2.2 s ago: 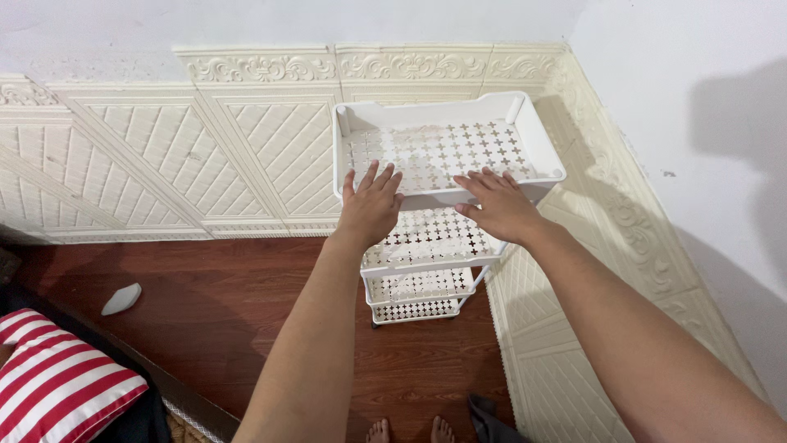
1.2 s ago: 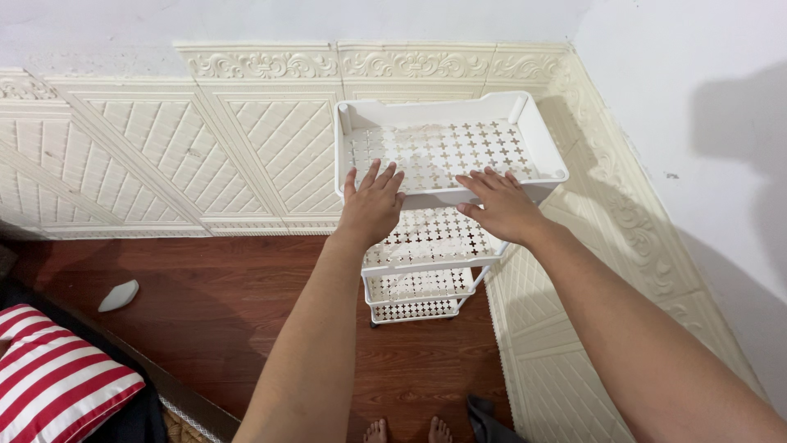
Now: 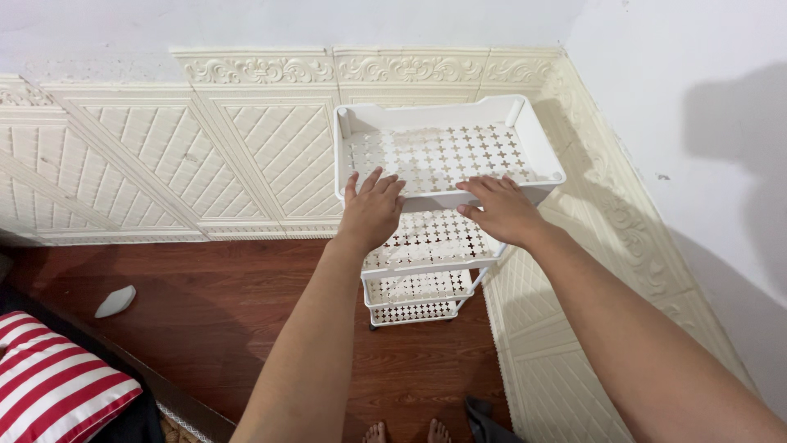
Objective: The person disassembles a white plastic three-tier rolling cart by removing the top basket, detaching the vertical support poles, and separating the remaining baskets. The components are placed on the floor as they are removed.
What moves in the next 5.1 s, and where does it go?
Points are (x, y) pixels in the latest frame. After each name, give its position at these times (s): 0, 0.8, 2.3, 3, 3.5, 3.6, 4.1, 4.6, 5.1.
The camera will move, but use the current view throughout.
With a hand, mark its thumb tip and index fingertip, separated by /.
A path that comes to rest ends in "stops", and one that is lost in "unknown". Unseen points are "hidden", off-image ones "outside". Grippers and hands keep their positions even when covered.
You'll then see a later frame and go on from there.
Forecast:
white perforated plastic basket: (446, 153) (468, 150) (423, 160) (402, 161) (394, 161) (395, 161) (404, 162) (406, 162) (411, 164)
white tiered rolling cart: (424, 253) (436, 250) (422, 255) (412, 256) (401, 254) (402, 255) (409, 253) (412, 250) (414, 251)
left hand: (401, 198)/(402, 183) (388, 195)/(396, 179) (435, 217)/(429, 198) (492, 200)/(497, 196) (492, 195)/(492, 192) (493, 194)/(495, 191) (510, 194)/(502, 194) (506, 196)/(509, 193) (515, 191)/(512, 191)
right hand: (459, 208)/(460, 184) (467, 198)/(470, 179) (529, 214)/(513, 184) (508, 203)/(528, 169) (503, 216)/(500, 203) (500, 216)/(494, 213) (504, 209)/(500, 212) (510, 209)/(503, 205) (511, 209)/(507, 203)

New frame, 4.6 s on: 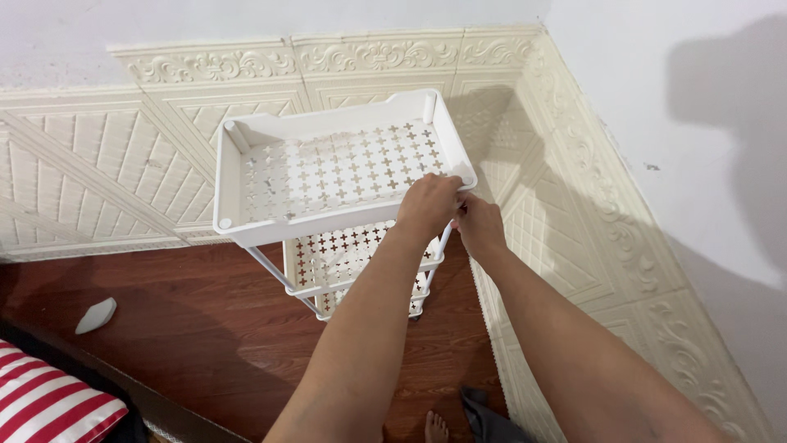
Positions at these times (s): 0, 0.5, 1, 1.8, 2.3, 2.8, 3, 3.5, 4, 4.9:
white perforated plastic basket: (342, 166) (348, 168) (356, 172) (356, 169) (343, 162) (337, 163) (356, 156) (352, 155) (348, 151) (333, 152)
white tiered rolling cart: (357, 261) (360, 261) (378, 268) (329, 285) (319, 284) (310, 282) (326, 276) (310, 274) (304, 269) (299, 274)
left hand: (452, 197)/(455, 193) (460, 191)/(458, 191) (426, 209)/(421, 199) (300, 193)/(296, 168) (300, 194)/(281, 153) (284, 211)/(279, 191) (332, 256)/(333, 245) (340, 253)/(337, 252) (343, 253)/(341, 253) (325, 253)/(325, 250)
right hand: (460, 210)/(453, 205) (461, 209)/(458, 202) (470, 211)/(476, 204) (311, 208)/(316, 180) (283, 239)/(292, 228) (288, 252)/(303, 232) (291, 253)/(306, 233) (309, 253)/(318, 237) (319, 245)/(329, 243) (298, 252)/(296, 240)

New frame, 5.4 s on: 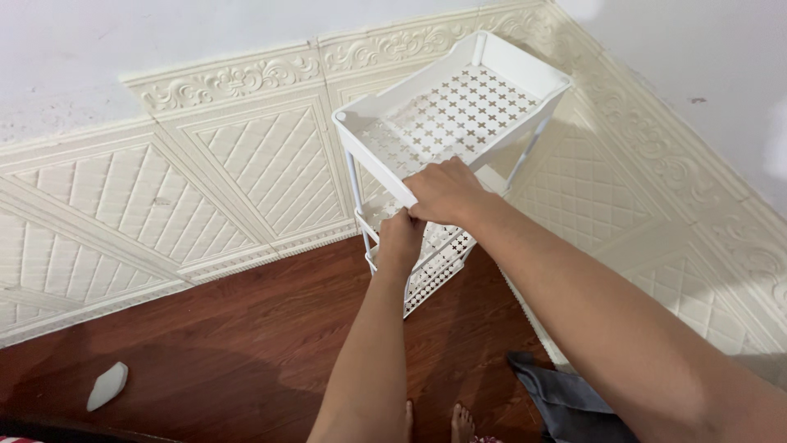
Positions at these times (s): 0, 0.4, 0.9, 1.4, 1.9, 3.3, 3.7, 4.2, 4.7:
white perforated plastic basket: (449, 118) (446, 113) (451, 114) (461, 96) (489, 90) (511, 71) (452, 94) (466, 89) (485, 104)
white tiered rolling cart: (427, 244) (427, 239) (428, 243) (433, 229) (437, 236) (453, 225) (426, 226) (449, 219) (458, 232)
left hand: (423, 214)/(415, 216) (421, 212)/(417, 216) (417, 214)/(410, 215) (407, 186)/(421, 182) (434, 137)/(447, 153) (464, 147)/(472, 159) (465, 191)/(466, 199) (413, 188)/(386, 175) (432, 201)/(425, 194)
right hand: (417, 211)/(419, 201) (416, 202)/(417, 197) (411, 211)/(415, 201) (404, 174)/(415, 168) (433, 117)/(446, 119) (454, 112)/(468, 121) (452, 178)/(466, 171) (505, 170)/(502, 159) (431, 183)/(439, 182)

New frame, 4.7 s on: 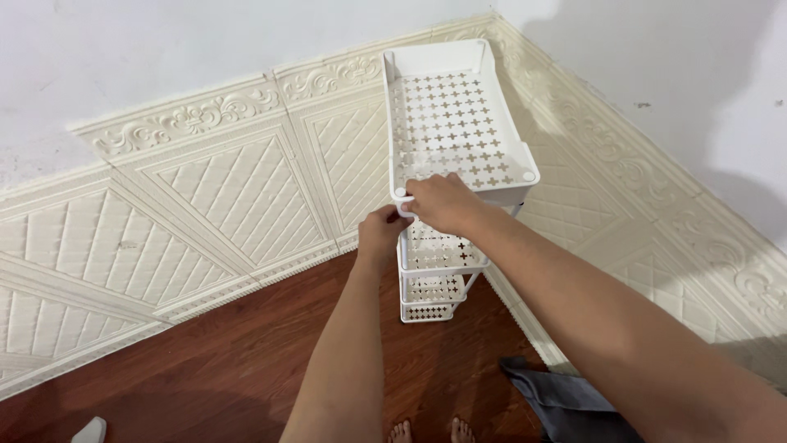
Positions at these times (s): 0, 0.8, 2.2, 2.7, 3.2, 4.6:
white perforated plastic basket: (453, 126) (454, 129) (441, 125) (411, 126) (412, 129) (394, 134)
white tiered rolling cart: (437, 251) (436, 248) (419, 217) (402, 214) (407, 215) (403, 219)
left hand: (410, 221)/(403, 215) (427, 220)/(424, 212) (454, 219)/(459, 209) (466, 210)/(468, 205) (467, 218)/(470, 208) (358, 225)/(333, 225)
right hand: (404, 205)/(413, 203) (411, 210)/(430, 199) (442, 201)/(459, 200) (458, 202)/(461, 192) (457, 201)/(467, 195) (464, 168)/(434, 148)

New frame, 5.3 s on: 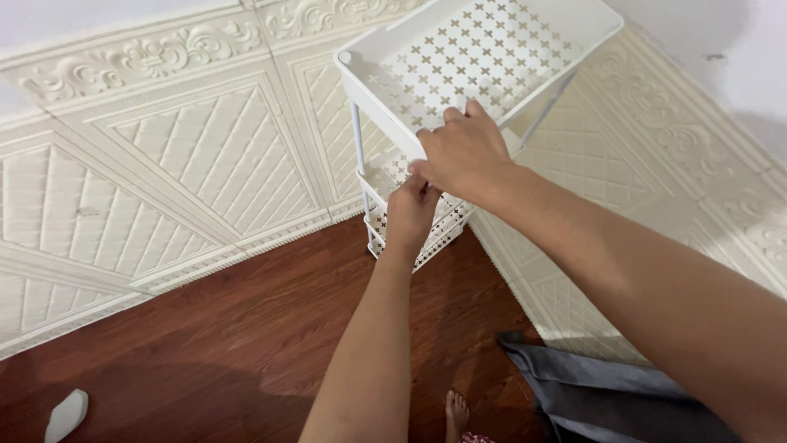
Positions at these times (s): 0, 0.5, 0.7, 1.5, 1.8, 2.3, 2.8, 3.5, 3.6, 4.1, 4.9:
white perforated plastic basket: (473, 59) (461, 63) (456, 67) (457, 68) (446, 4) (453, 49) (455, 88) (539, 81) (531, 104) (520, 180) (488, 240)
white tiered rolling cart: (424, 203) (411, 190) (409, 192) (407, 195) (426, 151) (410, 194) (354, 200) (363, 190) (363, 190) (386, 192) (403, 202)
left hand: (440, 185)/(432, 183) (464, 178)/(456, 178) (469, 175)/(458, 181) (482, 183)/(470, 190) (463, 160)/(452, 159) (416, 172)/(412, 173) (286, 174)/(285, 177) (295, 187)/(286, 199) (300, 190)/(292, 201) (378, 204)/(369, 219) (391, 197)/(380, 182)
right hand: (417, 170)/(440, 158) (442, 166)/(452, 155) (447, 169)/(462, 155) (477, 172)/(475, 164) (486, 100)/(488, 80) (494, 154)/(497, 144) (492, 211)/(489, 197) (536, 208)/(539, 194) (537, 225)/(533, 213) (544, 282)/(541, 268) (509, 309)/(507, 302)

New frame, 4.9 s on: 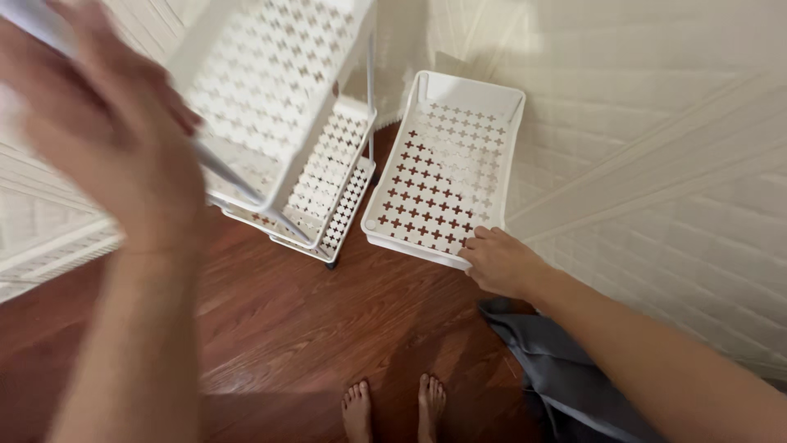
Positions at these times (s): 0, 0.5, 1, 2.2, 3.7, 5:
white perforated plastic basket: (445, 170) (427, 212) (430, 213) (405, 228) stops
white tiered rolling cart: (283, 123) (297, 167) (289, 176) (246, 139) (263, 125) (265, 116)
left hand: (112, 103)/(75, 64) (372, 386)/(366, 379) (388, 346)/(383, 345) (430, 195)/(420, 183) (276, 207)/(288, 191) (316, 227)/(316, 200)
right hand: (473, 274)/(470, 263) (443, 278)/(441, 269) (451, 273)/(444, 269) (434, 207)/(453, 169) (277, 231)/(276, 203) (278, 223)/(286, 216)

